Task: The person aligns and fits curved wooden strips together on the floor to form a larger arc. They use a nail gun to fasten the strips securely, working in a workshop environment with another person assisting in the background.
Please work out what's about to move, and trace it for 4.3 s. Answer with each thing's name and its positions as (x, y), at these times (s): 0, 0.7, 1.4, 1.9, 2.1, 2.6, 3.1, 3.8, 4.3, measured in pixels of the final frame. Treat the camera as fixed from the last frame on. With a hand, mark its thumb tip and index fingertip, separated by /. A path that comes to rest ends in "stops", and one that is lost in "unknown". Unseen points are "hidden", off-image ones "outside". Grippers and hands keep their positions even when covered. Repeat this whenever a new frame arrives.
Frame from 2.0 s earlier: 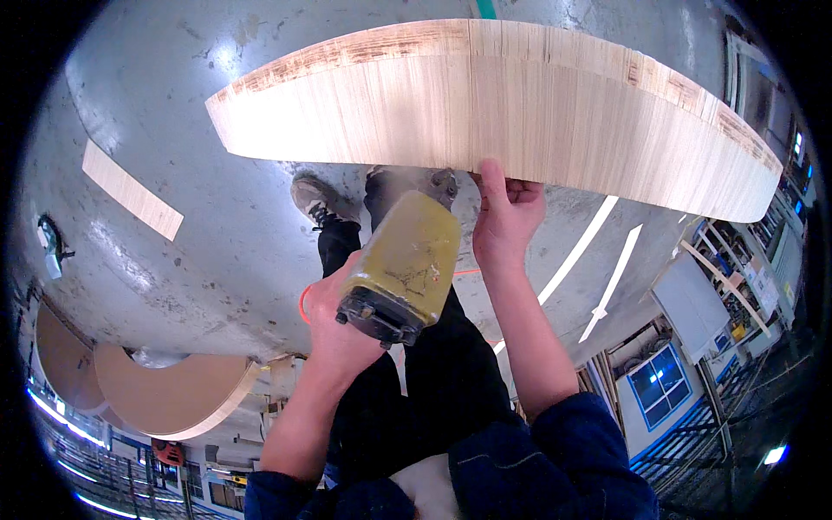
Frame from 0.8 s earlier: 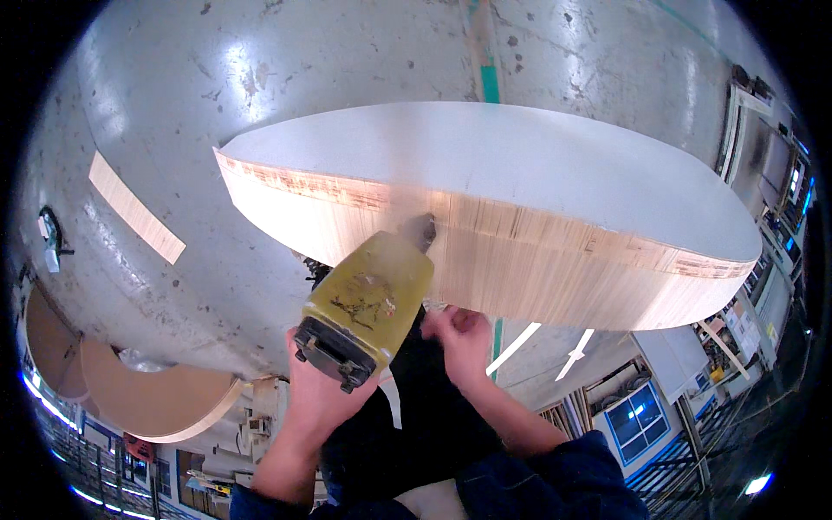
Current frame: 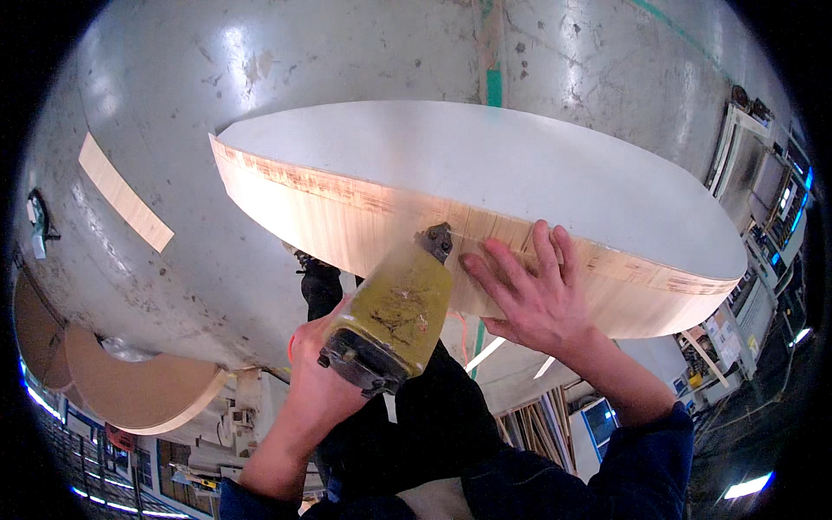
yellow pneumatic nail gun: (390, 315) (394, 318) (389, 309) (359, 256) (347, 296) (382, 334) (394, 339) (323, 342) (269, 373)
long flexible wood veneer strip: (465, 276) (464, 272) (464, 270) (471, 264) (479, 261) (477, 264) (477, 265) (465, 251) (440, 234)
left hand: (392, 355)/(379, 312) (387, 354)/(384, 309) (384, 350)/(375, 312) (381, 290)/(366, 265) (376, 330)/(362, 306) (374, 362)/(376, 346) (387, 366)/(385, 348) (322, 365)/(311, 351) (279, 382)/(271, 383)
right hand: (494, 318)/(472, 260) (494, 318)/(473, 257) (493, 315)/(469, 253) (483, 305)/(457, 237) (488, 299)/(455, 242) (489, 290)/(451, 240) (491, 304)/(452, 244) (489, 271)/(455, 232) (483, 294)/(465, 276)

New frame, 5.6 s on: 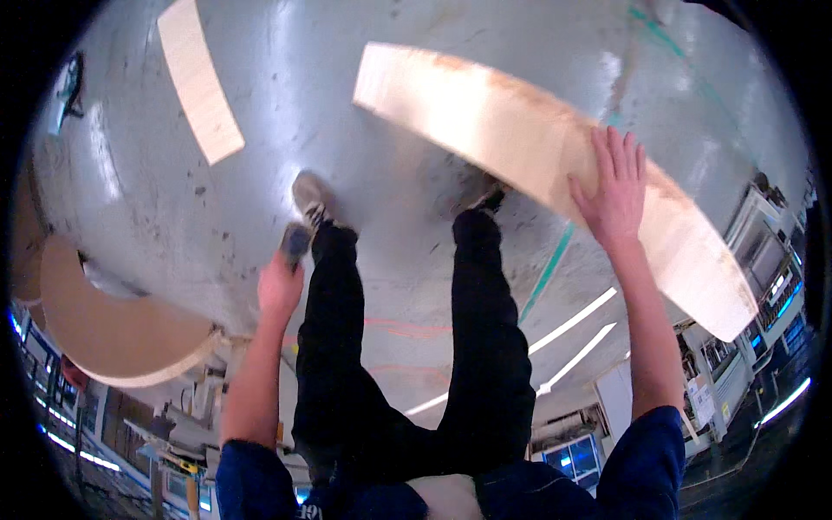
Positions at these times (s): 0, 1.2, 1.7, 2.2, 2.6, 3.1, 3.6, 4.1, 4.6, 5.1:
yellow pneumatic nail gun: (294, 247) (299, 133) (268, 82) (260, 44) (285, 32) (308, 13) stops
long flexible wood veneer strip: (553, 162) (488, 110) (501, 113) (528, 137) (519, 141) (492, 126) (498, 134) (498, 136) (501, 143) (505, 137)
left hand: (299, 265)/(287, 258) (309, 135)/(299, 136) (274, 85)/(263, 80) (267, 43)/(258, 42) (287, 41)/(277, 25) (399, 71)/(391, 68) stops
right hand: (571, 172)/(588, 126) (404, 109)/(406, 103) (411, 113)/(405, 103) (414, 119)/(410, 107) (410, 123)/(408, 100) (417, 162)/(412, 139) (480, 167)/(476, 177) (481, 169)/(476, 177) (409, 138)/(410, 141) (403, 120)/(402, 130)

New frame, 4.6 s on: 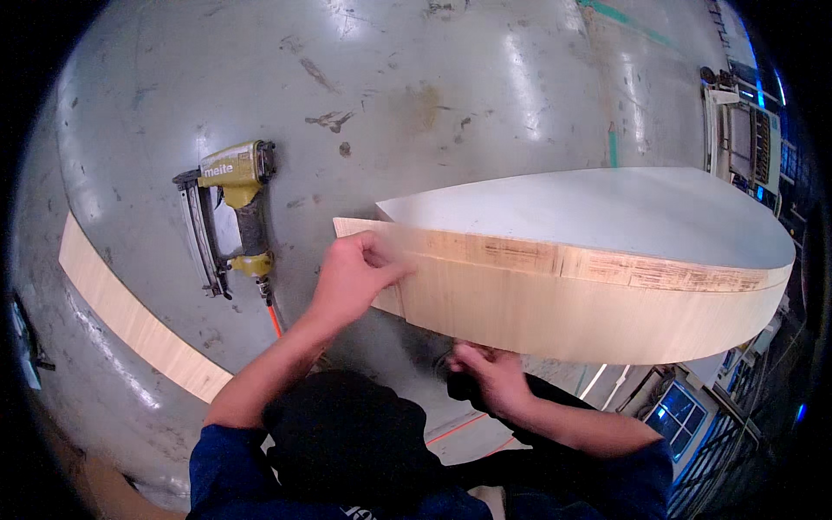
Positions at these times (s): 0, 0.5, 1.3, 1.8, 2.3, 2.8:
long flexible wood veneer strip: (572, 318) (570, 302) (563, 266) (561, 265) (571, 253) (566, 253)
left hand: (405, 267)/(389, 268) (400, 254)/(386, 257) (409, 240)/(391, 241) (404, 235)/(387, 231) (396, 243)/(384, 236) (264, 208)/(223, 180)
right hand: (460, 348)/(459, 343) (437, 321)/(438, 327) (417, 302)/(420, 308) (412, 302)/(411, 304) (411, 295)/(413, 299) (409, 292)/(411, 294)

